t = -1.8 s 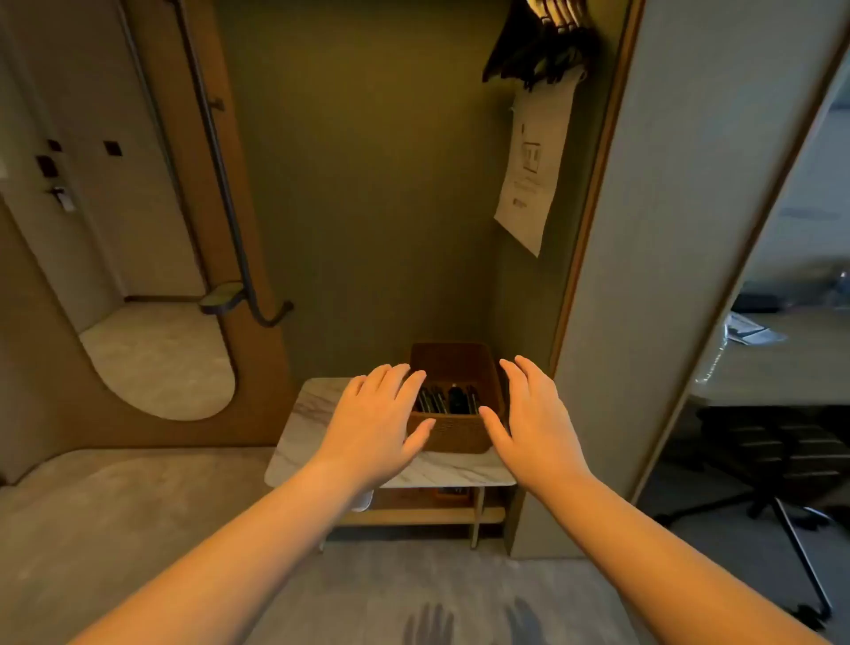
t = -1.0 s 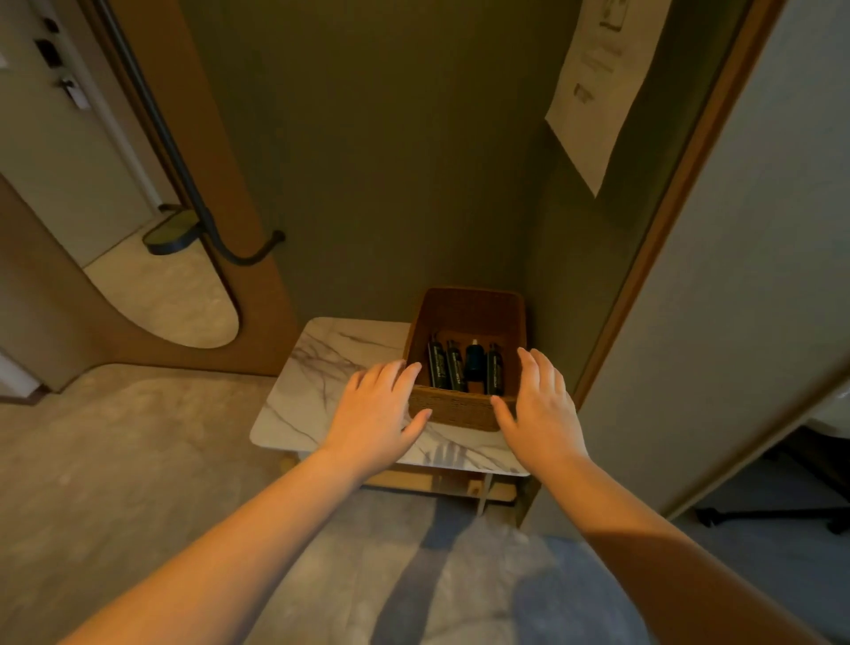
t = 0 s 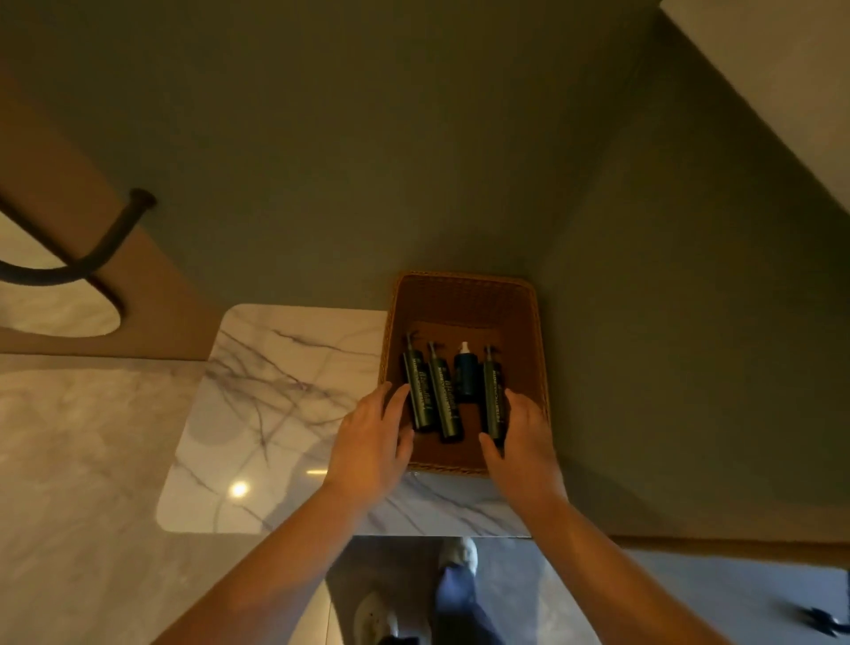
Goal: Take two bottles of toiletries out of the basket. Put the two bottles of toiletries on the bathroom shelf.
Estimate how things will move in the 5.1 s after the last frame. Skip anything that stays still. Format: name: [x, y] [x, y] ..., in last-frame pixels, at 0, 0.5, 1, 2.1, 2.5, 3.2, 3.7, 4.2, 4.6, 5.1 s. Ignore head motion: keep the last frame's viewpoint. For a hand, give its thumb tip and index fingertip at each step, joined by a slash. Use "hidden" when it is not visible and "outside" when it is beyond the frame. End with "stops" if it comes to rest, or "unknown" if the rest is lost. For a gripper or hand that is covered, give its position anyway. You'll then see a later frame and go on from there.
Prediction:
green conditioner pump bottle: [418, 388] [418, 388] [418, 388] [421, 387] [421, 407] [425, 412] [427, 372] [374, 350] [402, 428] outside
green body cleanser pump bottle: [445, 396] [445, 396] [445, 396] [447, 394] [448, 406] [453, 406] [464, 352] [428, 350] [465, 454] outside
left hand: [413, 426]/[404, 381] [429, 396]/[416, 362] [433, 387]/[421, 360] [427, 412]/[414, 376] [435, 420]/[402, 397] [439, 433]/[419, 415] [450, 401]/[427, 365] [384, 405]/[380, 334] [405, 495]/[420, 407] outside
right hand: [483, 431]/[506, 389] [464, 391]/[479, 358] [445, 395]/[455, 369] [438, 425]/[458, 401] [437, 428]/[457, 408] [441, 421]/[451, 409] [450, 373]/[460, 350] [404, 378]/[439, 343] [423, 477]/[481, 449] outside

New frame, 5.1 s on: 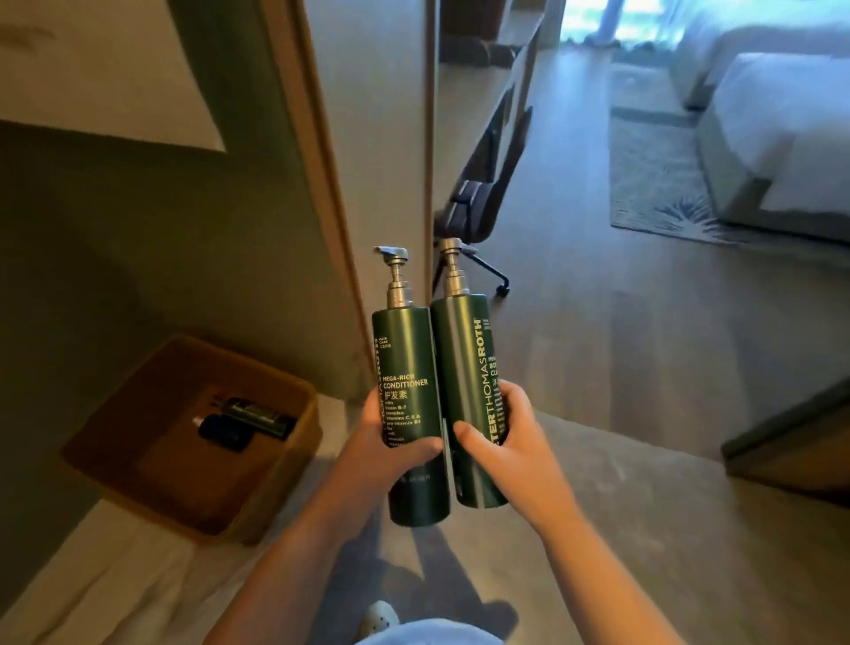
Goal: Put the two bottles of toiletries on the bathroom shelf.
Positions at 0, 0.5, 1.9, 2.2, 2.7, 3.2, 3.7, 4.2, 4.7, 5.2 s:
green conditioner pump bottle: [409, 403] outside outside hidden hidden hidden hidden hidden hidden hidden
green body cleanser pump bottle: [469, 390] outside hidden hidden hidden hidden hidden hidden hidden hidden
left hand: [443, 445]/[417, 381] outside outside unknown
right hand: [448, 423]/[473, 381] outside unknown

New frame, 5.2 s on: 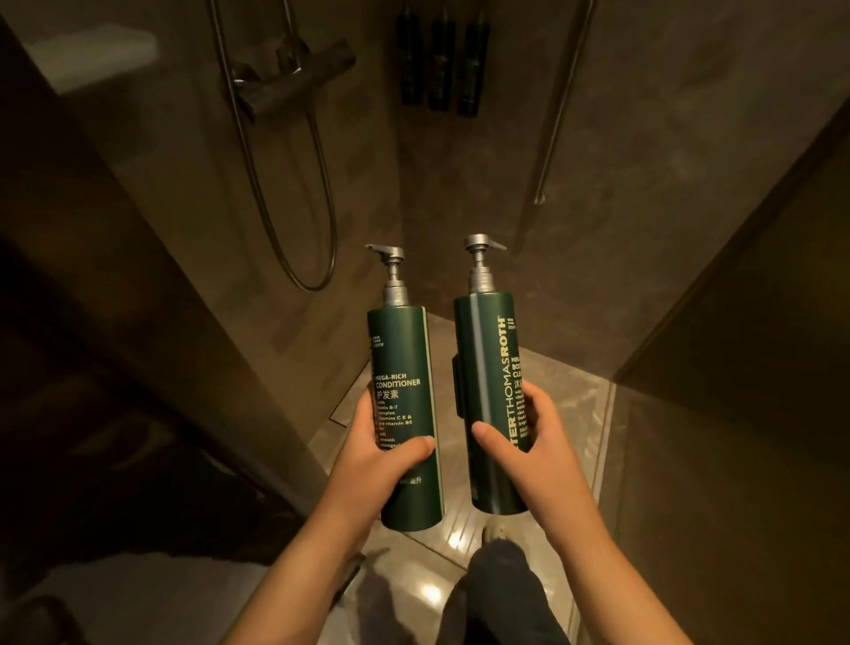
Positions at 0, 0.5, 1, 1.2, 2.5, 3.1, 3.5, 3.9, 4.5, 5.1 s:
green conditioner pump bottle: [404, 406] [420, 193] [343, 120] [274, 83] outside outside outside outside outside outside
green body cleanser pump bottle: [491, 391] [470, 175] [382, 104] [322, 63] outside outside outside outside outside outside
left hand: [436, 444]/[408, 379] [442, 243]/[404, 204] [369, 178]/[318, 136] [314, 145]/[246, 99] outside outside [35, 15]/outside [13, 48]/outside outside [8, 53]/outside
right hand: [471, 427]/[504, 377] [457, 227]/[466, 189] [382, 159]/[377, 129] [331, 121]/[317, 98] outside outside [86, 13]/outside [48, 13]/outside outside [39, 23]/outside

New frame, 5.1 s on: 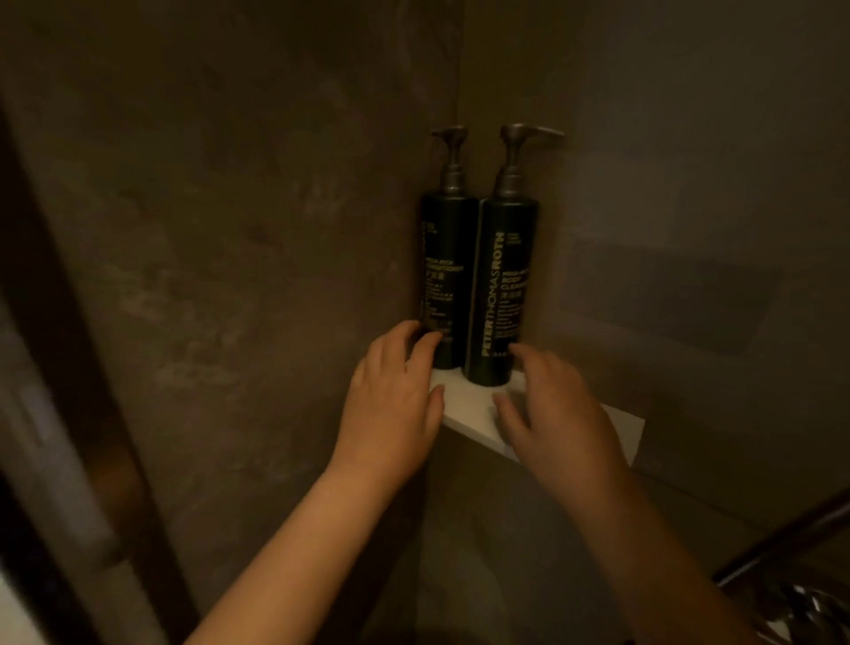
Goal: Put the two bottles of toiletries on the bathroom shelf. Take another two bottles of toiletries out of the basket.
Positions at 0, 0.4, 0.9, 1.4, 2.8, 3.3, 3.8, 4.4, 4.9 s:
left hand: [441, 389]/[433, 332] [328, 519]/[330, 454] outside unknown
right hand: [492, 389]/[502, 338] [372, 504]/[375, 445] outside outside outside outside outside outside outside

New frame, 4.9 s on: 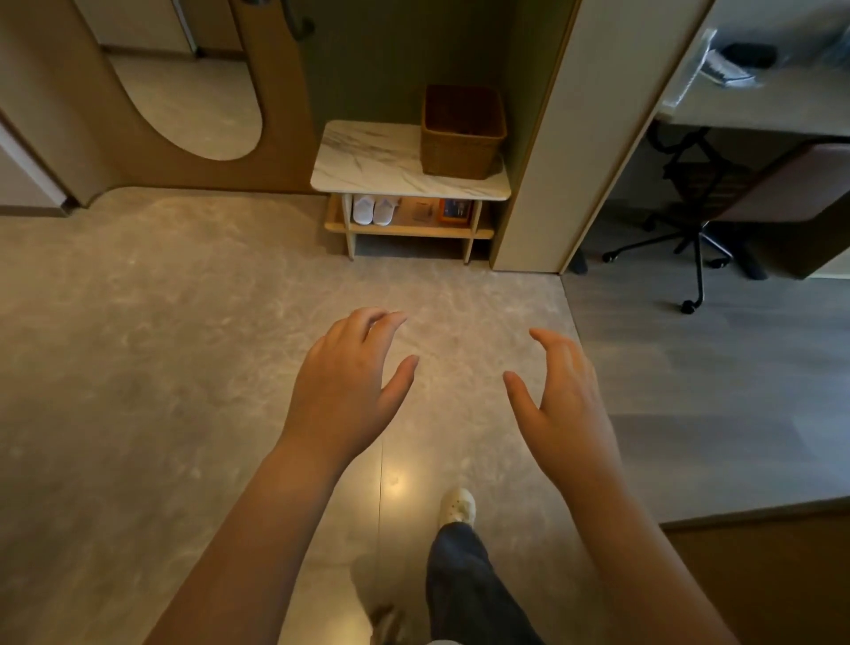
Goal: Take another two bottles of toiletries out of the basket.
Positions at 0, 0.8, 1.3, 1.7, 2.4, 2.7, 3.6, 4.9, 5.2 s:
left hand: [412, 355]/[400, 317] [465, 174]/[457, 153] [437, 103]/[435, 87] [422, 84]/[421, 71] [438, 42]/[436, 32] [452, 37]/[450, 30] [445, 43]/[445, 34] [465, 132]/[461, 124] [468, 139]/[462, 130]
right hand: [505, 371]/[529, 324] [520, 164]/[533, 135] [488, 99]/[500, 76] [458, 88]/[470, 68] [468, 44]/[475, 31] [481, 35]/[488, 26] [467, 49]/[475, 41] [473, 138]/[479, 131] [474, 148]/[481, 139]

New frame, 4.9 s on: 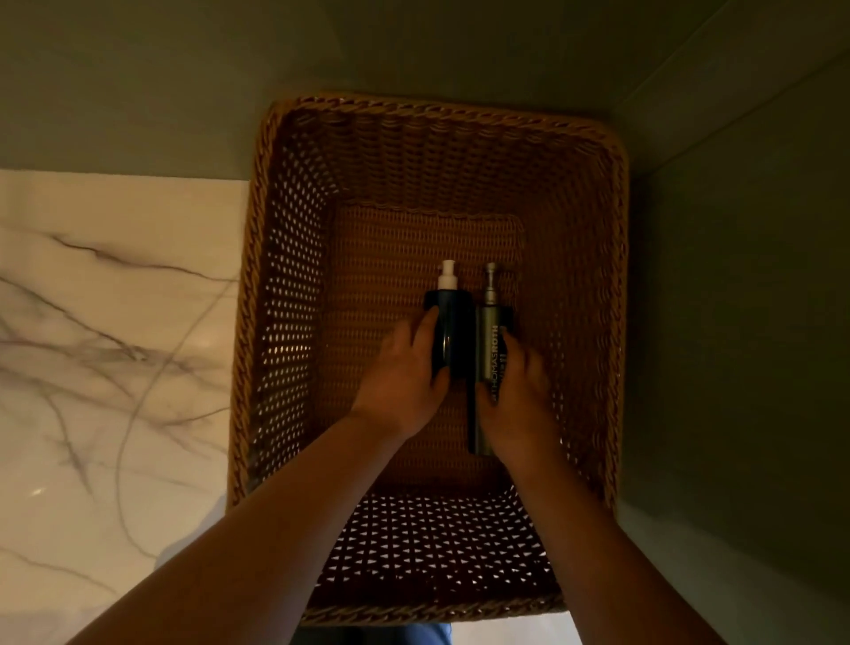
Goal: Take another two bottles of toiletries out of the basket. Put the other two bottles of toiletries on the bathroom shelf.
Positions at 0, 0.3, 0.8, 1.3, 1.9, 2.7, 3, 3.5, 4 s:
small blue bottle with white pump: [449, 330] [451, 323] [444, 331] [429, 362] [403, 359] hidden hidden hidden hidden
left hand: [447, 360]/[435, 300] [460, 344]/[441, 286] [461, 350]/[429, 289] [446, 382]/[412, 325] [429, 390]/[380, 303] unknown
right hand: [478, 380]/[505, 327] [476, 389]/[507, 338] [463, 386]/[505, 335] [447, 392]/[498, 337] [447, 384]/[504, 308] unknown

